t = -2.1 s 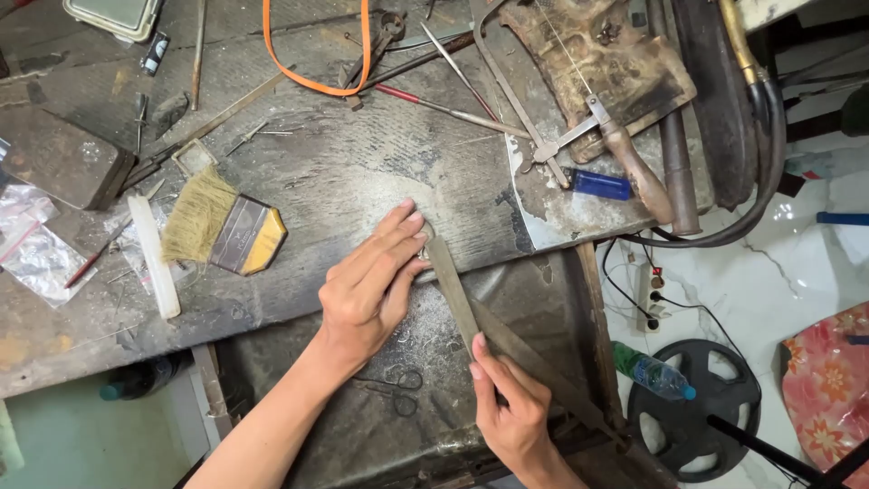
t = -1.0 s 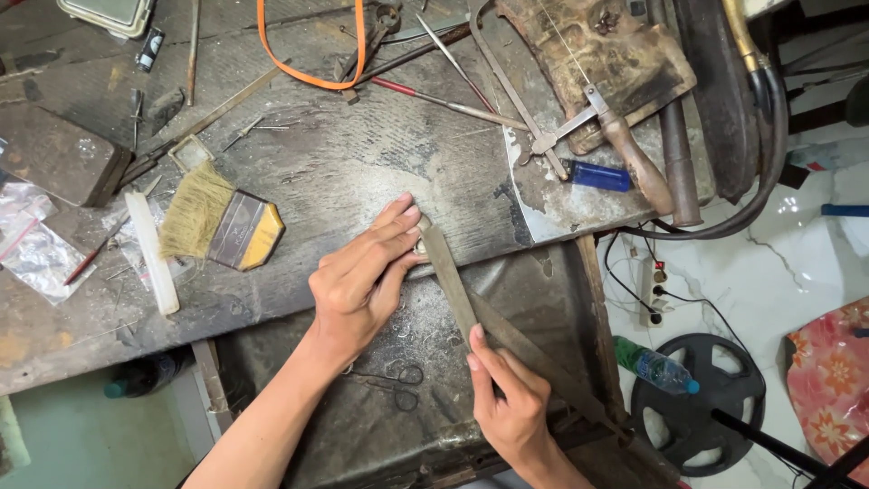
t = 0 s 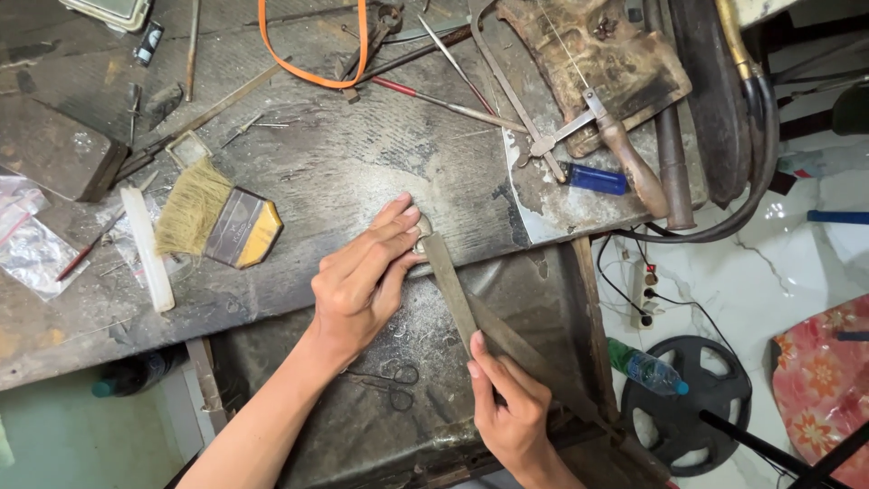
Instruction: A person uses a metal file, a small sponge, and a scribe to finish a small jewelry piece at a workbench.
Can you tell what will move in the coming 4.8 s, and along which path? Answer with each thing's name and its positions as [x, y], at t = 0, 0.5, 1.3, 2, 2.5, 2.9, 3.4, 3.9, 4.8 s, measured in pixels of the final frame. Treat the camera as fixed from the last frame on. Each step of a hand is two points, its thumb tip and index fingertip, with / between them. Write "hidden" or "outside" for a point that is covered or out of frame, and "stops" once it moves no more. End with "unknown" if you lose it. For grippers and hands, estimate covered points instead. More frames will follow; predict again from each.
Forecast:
flat metal file with wooden handle: [464, 318] [424, 217] [445, 268] [466, 319] [424, 224] [467, 309] [430, 238] [464, 312] [468, 295]
right hand: [471, 363]/[475, 337] [447, 281]/[438, 252] [458, 323]/[463, 293] [475, 363]/[482, 339] [443, 285]/[445, 255] [473, 356]/[482, 330] [449, 300]/[451, 266] [474, 359]/[482, 333] [476, 346]/[484, 320]

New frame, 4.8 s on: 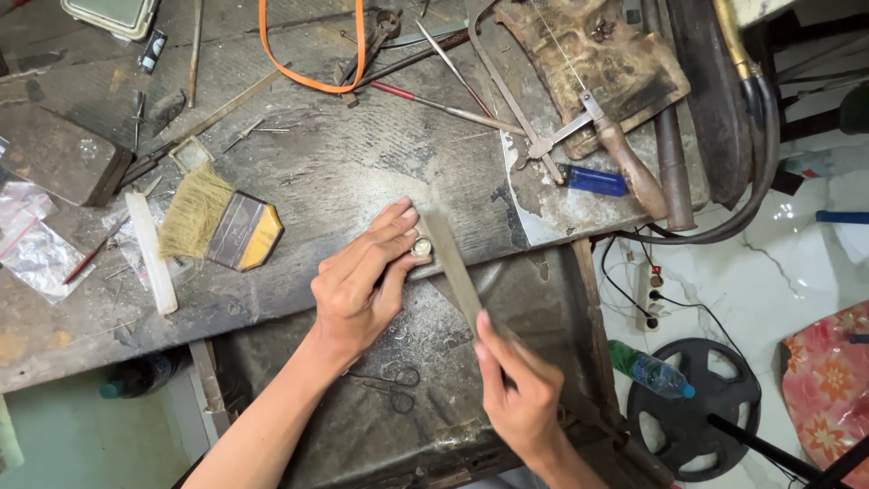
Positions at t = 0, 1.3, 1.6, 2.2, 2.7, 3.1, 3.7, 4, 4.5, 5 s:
flat metal file with wooden handle: [467, 296] [456, 292] [423, 227] [468, 321] [423, 223] [467, 320] [433, 224] [466, 317] [422, 225] [465, 314]
right hand: [476, 347]/[483, 320] [470, 343]/[474, 311] [447, 293]/[447, 257] [479, 362]/[485, 336] [443, 285]/[447, 251] [477, 363]/[483, 335] [453, 287]/[445, 261] [476, 361]/[483, 334] [443, 286]/[444, 253] [472, 356]/[480, 330]

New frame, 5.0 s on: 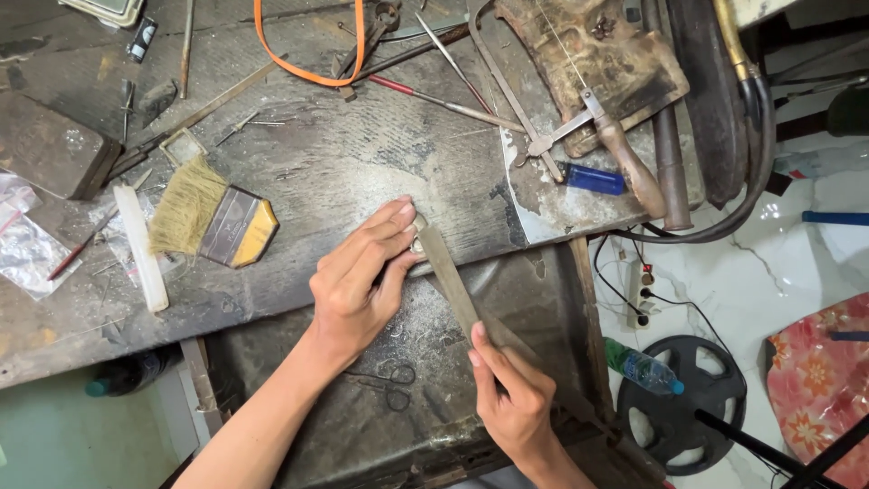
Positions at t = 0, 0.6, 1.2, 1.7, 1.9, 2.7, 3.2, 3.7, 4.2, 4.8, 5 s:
flat metal file with wooden handle: [464, 311] [457, 251] [443, 252] [467, 314] [460, 293] [461, 300] [469, 300] [448, 261] [459, 284] [444, 210] [470, 229]
small silver ring: [418, 246] [421, 244] [419, 245] [419, 246] [419, 245] [417, 248] [420, 246] [420, 246] [421, 248] [424, 282] [434, 288]
left hand: [417, 246]/[415, 234] [419, 245]/[415, 236] [416, 247]/[411, 241] [414, 244]/[415, 236] [416, 245]/[414, 240] [413, 247]/[413, 242] [413, 244]/[412, 242] [415, 246]/[412, 242] [416, 247]/[414, 240] [423, 290]/[424, 269] [429, 298]/[439, 274]
right hand: [471, 353]/[479, 328] [464, 310]/[472, 283] [458, 312]/[460, 279] [476, 360]/[483, 333] [470, 343]/[476, 311] [473, 349]/[479, 317] [480, 352]/[488, 322] [471, 318]/[469, 283] [474, 339]/[478, 306] [438, 289]/[436, 268] [450, 296]/[448, 279]

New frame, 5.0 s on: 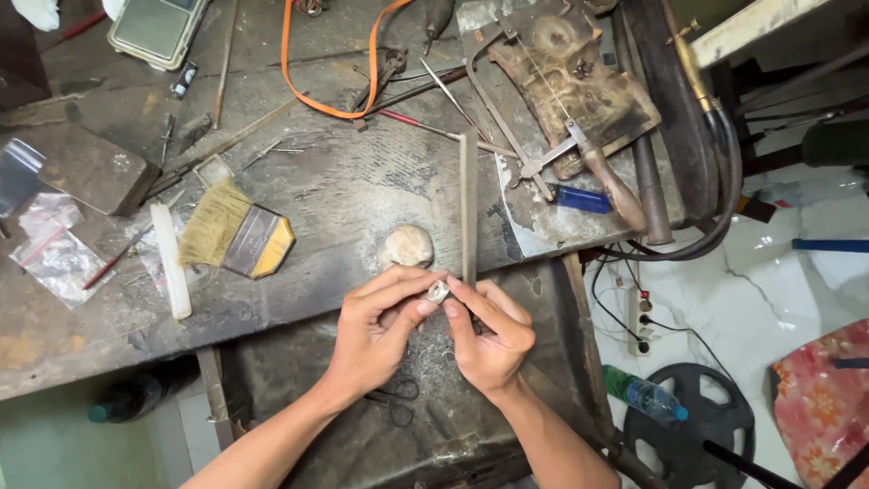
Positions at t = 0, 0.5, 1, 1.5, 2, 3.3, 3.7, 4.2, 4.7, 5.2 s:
flat metal file with wooden handle: [468, 238] [480, 244] [474, 243] [464, 241] [473, 245] [468, 245] [473, 242] [483, 237] [469, 229] [464, 202]
small silver ring: [437, 291] [446, 294] [445, 297] [447, 292] [449, 297] [451, 299] [449, 300] [436, 288] [439, 298] [386, 387]
left hand: [432, 299]/[441, 277] [434, 296]/[450, 272] [431, 293]/[442, 284] [450, 305]/[451, 278] [450, 306]/[450, 282] [448, 309]/[453, 282] [445, 306]/[454, 286] [436, 299]/[435, 292] [443, 308]/[443, 285] [393, 397]/[384, 380]
right hand: [452, 299]/[449, 283] [463, 299]/[456, 289] [452, 303]/[454, 292] [452, 301]/[449, 296] [453, 303]/[452, 302] [455, 310]/[452, 306] [449, 309]/[454, 307] [476, 293]/[510, 248] [473, 281]/[479, 253] [473, 236]/[486, 204]

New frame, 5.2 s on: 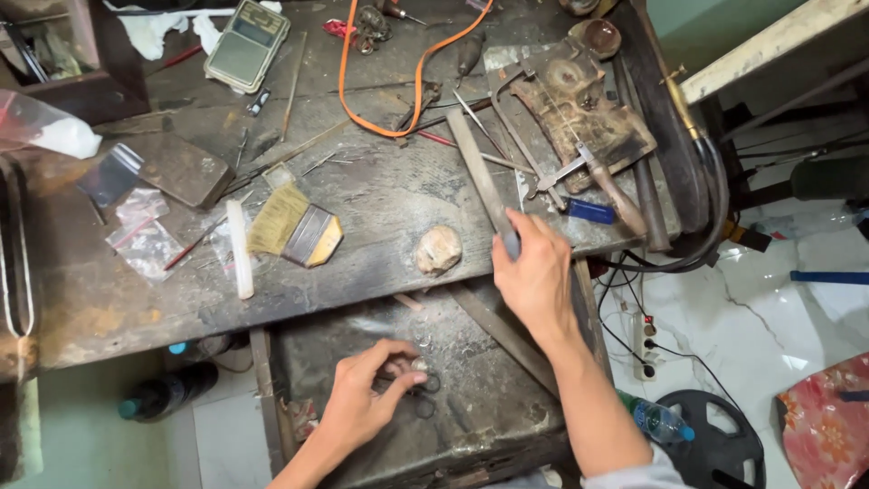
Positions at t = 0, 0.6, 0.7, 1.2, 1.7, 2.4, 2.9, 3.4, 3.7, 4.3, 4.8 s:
flat metal file with wooden handle: [493, 201] [490, 181] stops
small silver ring: [418, 365] [402, 369] [401, 370] [399, 368] [396, 366] [288, 270] [331, 275] [307, 273] [316, 321] [329, 325] [344, 328]
wide yellow paintbrush: [296, 228] [296, 228] [296, 228] [288, 226] [392, 159] [417, 193] [398, 205] [379, 217] [367, 224] [368, 236] [362, 252]
left hand: [425, 375]/[417, 359] [403, 377]/[399, 376] [404, 378]/[397, 377] [393, 373]/[399, 369] [397, 377]/[398, 374] [287, 279]/[288, 269] [335, 281]/[333, 273] [310, 283]/[306, 280] [316, 326]/[317, 330] [323, 340]/[332, 331] [339, 344]/[343, 334]
right hand: [496, 236]/[507, 209] [493, 208]/[510, 177] [475, 200]/[489, 173] [288, 266]/[296, 208] [442, 171]/[371, 130] [444, 199]/[446, 204] [421, 211]/[421, 187] [392, 225]/[384, 197] [414, 251]/[382, 237] [409, 277]/[383, 246] [399, 268]/[370, 261]

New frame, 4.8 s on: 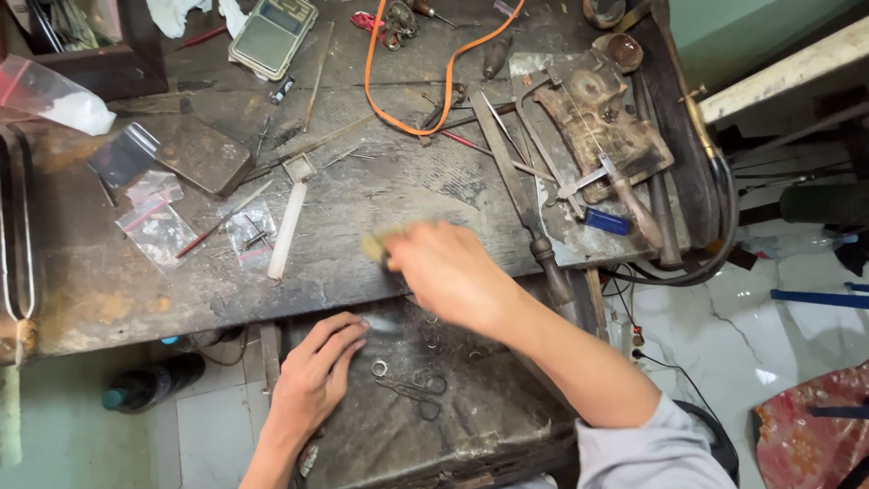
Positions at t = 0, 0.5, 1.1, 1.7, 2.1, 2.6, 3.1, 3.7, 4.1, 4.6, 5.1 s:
small silver ring: [364, 325] [360, 337] [341, 365] [414, 382] [406, 367] [402, 353] [399, 342] [405, 340] stops
wide yellow paintbrush: [386, 249] [398, 321] [421, 343] [466, 378] [508, 251] [448, 251] [462, 252] [480, 202] [506, 251] [449, 319] [486, 286]
left hand: [358, 340]/[363, 331] [369, 345]/[363, 335] [329, 358]/[353, 364] [409, 367]/[417, 354] [401, 348]/[420, 358] [419, 360]/[419, 351] [408, 352]/[414, 329] stops
right hand: [426, 268]/[397, 258] [441, 304]/[434, 315] [454, 357]/[439, 339] [468, 386]/[475, 374] [533, 270]/[525, 242] [475, 246]/[445, 252] [492, 262]/[455, 256] [508, 216]/[471, 217] [549, 269]/[492, 265] [444, 355]/[440, 331] [504, 308]/[473, 296]

